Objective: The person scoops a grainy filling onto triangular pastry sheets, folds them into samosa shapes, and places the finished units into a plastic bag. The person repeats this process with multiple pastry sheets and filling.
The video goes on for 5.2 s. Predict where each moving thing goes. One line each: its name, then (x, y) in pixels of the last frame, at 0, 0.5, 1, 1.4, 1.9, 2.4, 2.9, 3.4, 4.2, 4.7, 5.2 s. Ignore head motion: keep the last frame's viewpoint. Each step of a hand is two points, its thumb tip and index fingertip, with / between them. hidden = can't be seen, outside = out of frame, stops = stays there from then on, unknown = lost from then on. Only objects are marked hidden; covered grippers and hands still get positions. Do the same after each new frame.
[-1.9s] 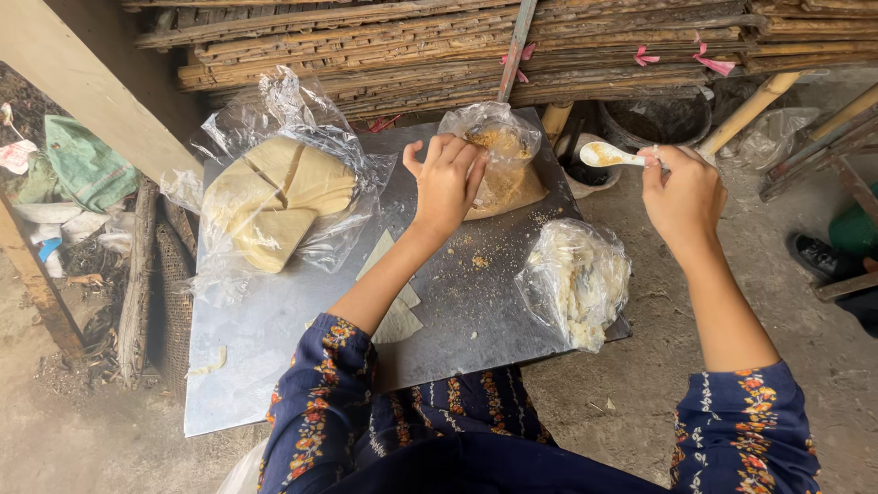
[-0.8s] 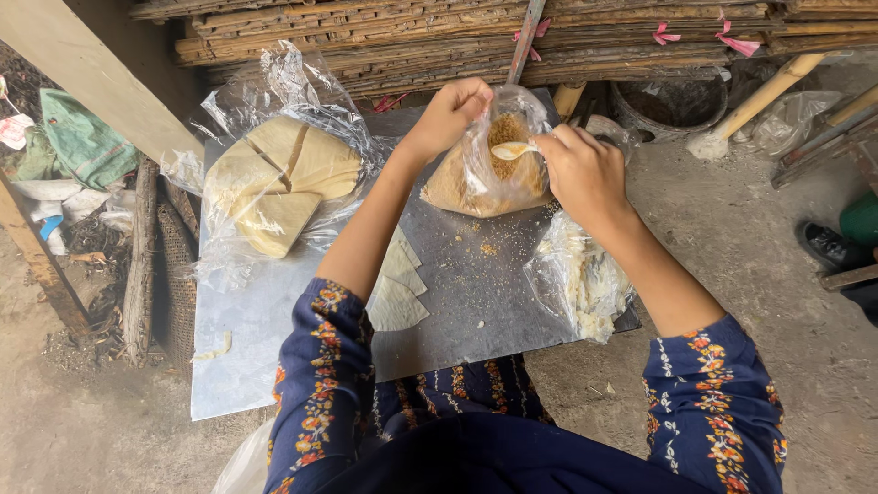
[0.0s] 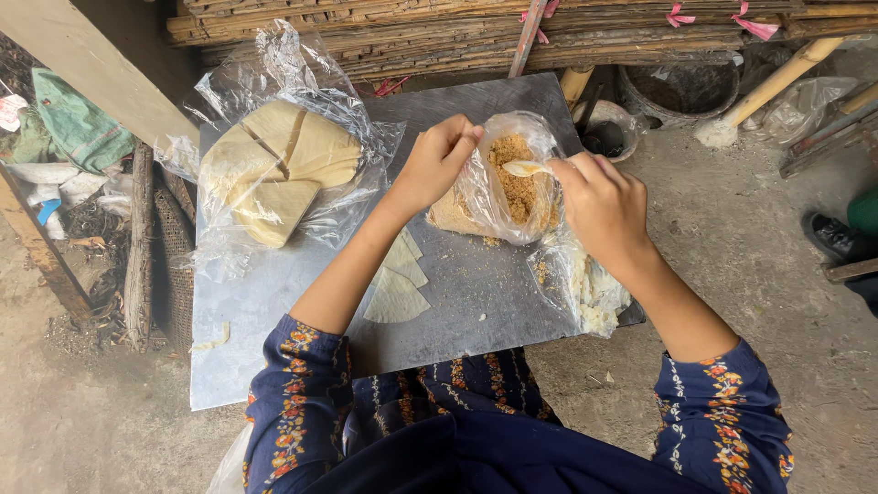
white plastic spoon: (530, 169) (541, 182) (539, 175) (525, 182) (541, 168) (476, 280) (474, 299) (420, 330) (414, 332) (419, 327) (450, 293)
clear bag of grainy filling: (502, 185) (507, 167) (502, 179) stops
triangular pastry sheet: (395, 299) (395, 299) (401, 296) (405, 293) (409, 290) (407, 290) (402, 300) (390, 329) stops
left hand: (482, 129)/(468, 143) (468, 205)/(479, 195) (483, 243)/(497, 234) (497, 262)/(502, 239) (397, 325)/(396, 307) (397, 314)/(388, 301) (395, 329)/(387, 324) (380, 360)/(374, 349) (375, 357)/(370, 351) (381, 353)/(374, 340) (395, 362)/(382, 333)
right hand: (566, 174)/(554, 161) (574, 198)/(561, 179) (587, 200)/(565, 172) (551, 186)/(541, 175) (589, 170)/(572, 166) (522, 276)/(507, 271) (517, 300)/(505, 292) (462, 325)/(450, 320) (458, 336)/(446, 328) (462, 335)/(452, 327) (485, 302)/(486, 291)

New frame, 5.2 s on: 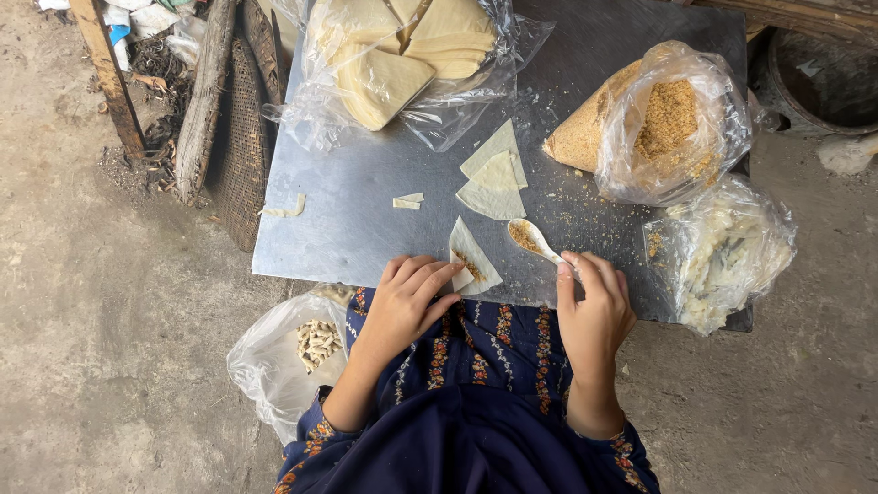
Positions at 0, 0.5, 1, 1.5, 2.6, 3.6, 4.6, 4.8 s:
triangular pastry sheet: (471, 261) (470, 260) (463, 258) (461, 248) (459, 245) (457, 242) (452, 238) (451, 232)
left hand: (460, 296)/(457, 263) (459, 303)/(459, 279) (456, 294)/(454, 283) (452, 255)/(448, 250) (456, 264)/(455, 252) (453, 258)/(454, 238) (451, 252)/(449, 228) (451, 251)/(453, 225)
right hand: (565, 265)/(569, 255) (490, 290)/(496, 276) (468, 302)/(471, 276) (467, 256)/(472, 250) (466, 253)/(465, 245) (462, 257)/(463, 233) (461, 241)/(459, 225) (467, 241)/(459, 214)

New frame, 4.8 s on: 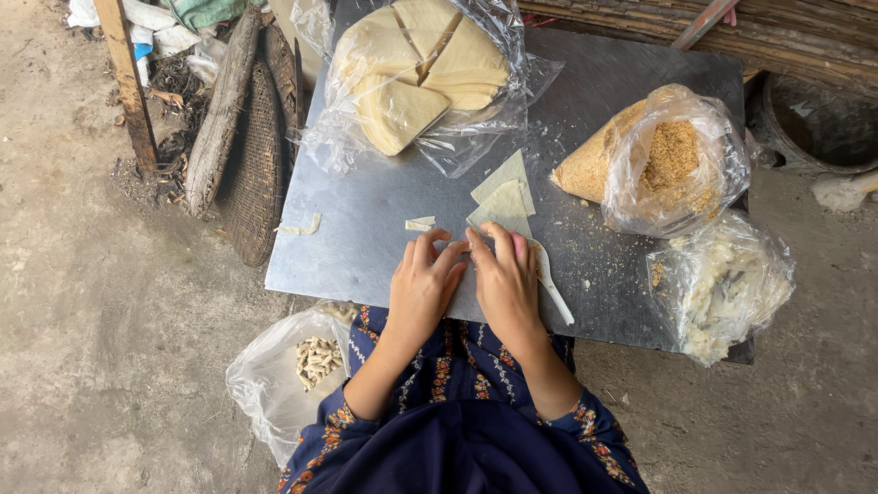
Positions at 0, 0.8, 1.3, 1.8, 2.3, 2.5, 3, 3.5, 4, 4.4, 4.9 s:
white plastic spoon: (546, 277) (552, 280) (632, 273) (676, 176) (697, 187) (698, 213) (608, 283) (526, 300) (523, 298) (543, 291) (584, 288)
triangular pastry sheet: (462, 248) (415, 346) hidden hidden hidden hidden hidden hidden hidden hidden hidden
triangular pastry sheet: (502, 210) (502, 210) (502, 210) (502, 210) (502, 210) (514, 214) (523, 230) (504, 280) (502, 279) (508, 280) (512, 282)
left hand: (462, 267)/(465, 241) (402, 357)/(407, 343) (317, 371)/(293, 383) (374, 381)/(380, 373) (481, 276)/(501, 259) (480, 235)/(489, 224) (496, 244)/(504, 232) (479, 314)/(486, 295) (471, 303)/(466, 286) (487, 308)/(486, 282) (484, 318)/(497, 298)
right hand: (478, 257)/(470, 231) (563, 311)/(575, 293) (669, 306)/(672, 293) (706, 192)/(695, 181) (740, 209)/(729, 196) (750, 244)/(740, 231) (653, 303)/(644, 292) (562, 320)/(556, 309) (554, 324)/(550, 315) (572, 321)/(569, 308) (586, 320)/(600, 305)

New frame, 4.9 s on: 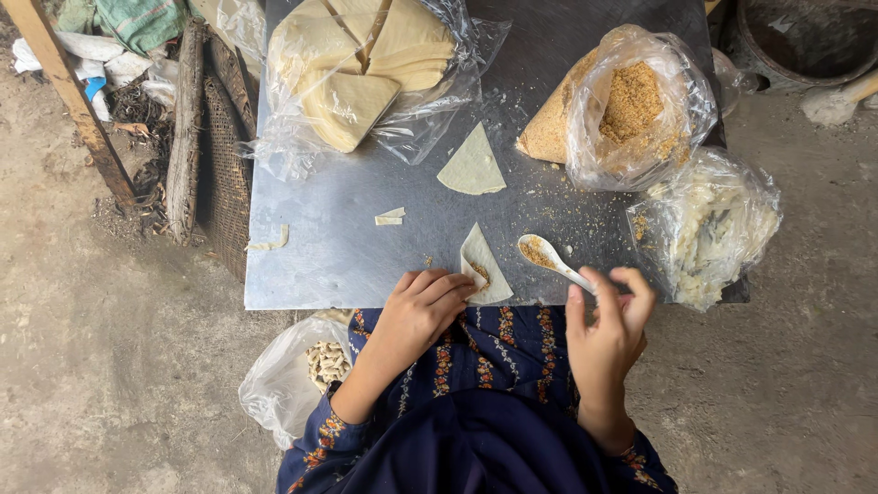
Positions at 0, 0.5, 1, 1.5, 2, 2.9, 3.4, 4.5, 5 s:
triangular pastry sheet: (481, 268) (479, 264) (477, 263) (476, 261) (476, 261) (476, 250) (477, 249) (474, 245) (470, 240)
left hand: (463, 308)/(473, 285) (465, 305)/(468, 293) (466, 304)/(470, 288) (466, 302)/(468, 290) (468, 297)/(470, 284) (476, 278)/(476, 264) (470, 269)/(470, 259) (467, 263)/(467, 244) (464, 259)/(465, 237)
right hand: (569, 291)/(580, 274) (490, 310)/(489, 285) (491, 309)/(486, 289) (491, 309)/(481, 291) (482, 311)/(485, 287) (485, 260)/(487, 251) (478, 266)/(482, 256) (473, 263)/(475, 241) (478, 253)/(475, 231)

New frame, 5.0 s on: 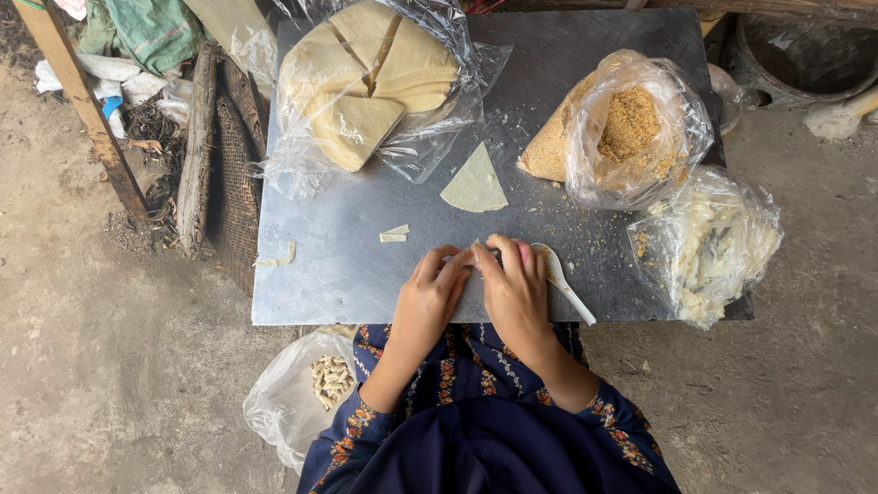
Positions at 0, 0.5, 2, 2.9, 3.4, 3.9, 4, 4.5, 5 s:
white plastic spoon: (558, 279) (558, 279) (642, 235) (615, 159) (656, 165) (578, 259) (551, 279) (520, 294) (520, 300)
triangular pastry sheet: (475, 184) (475, 184) (475, 184) (475, 184) (478, 180) (497, 261) (499, 273) stops
left hand: (466, 274)/(467, 252) (467, 276)/(466, 248) (333, 412)/(322, 419) (443, 307)/(445, 304) (457, 205)/(461, 197) (471, 288)/(483, 275) (478, 312)/(487, 297) (469, 305)/(462, 285) (504, 323)/(506, 287)
right hand: (480, 268)/(477, 247) (477, 266)/(478, 236) (696, 260)/(689, 247) (639, 167)/(627, 164) (693, 196)/(683, 177) (625, 287)/(617, 271) (598, 300)/(588, 284) (559, 323)/(551, 306) (560, 327)/(550, 311)

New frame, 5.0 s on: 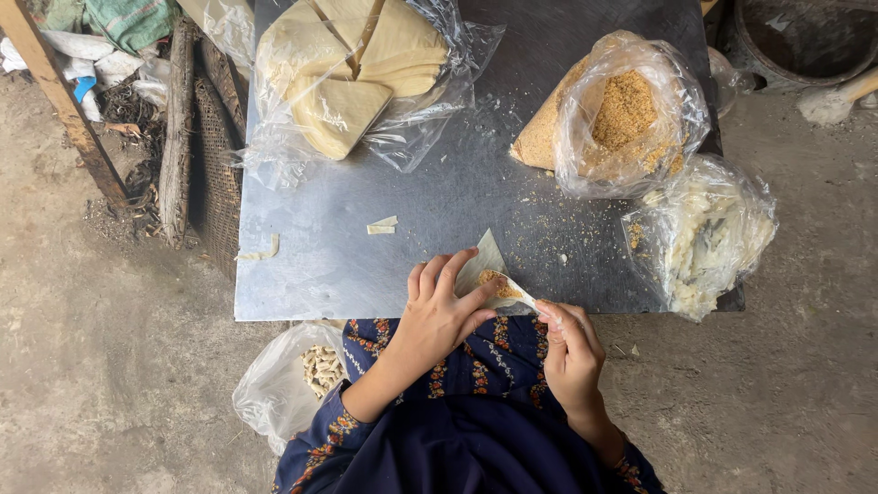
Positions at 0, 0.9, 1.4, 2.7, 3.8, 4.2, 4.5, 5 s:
white plastic spoon: (513, 291) (564, 268) stops
left hand: (497, 315)/(499, 279) (470, 315)/(469, 285) (462, 312)/(477, 290) (472, 331)/(471, 311) (469, 298)/(469, 286) (470, 294)/(471, 278) (471, 292)/(468, 273) (465, 287)/(466, 268)
right hand: (553, 318)/(543, 302) (544, 307)/(550, 294) (494, 314)/(503, 286) (478, 321)/(480, 305) (478, 294)/(482, 281) (475, 293)/(478, 276) (476, 293)/(476, 271) (473, 285)/(474, 263)

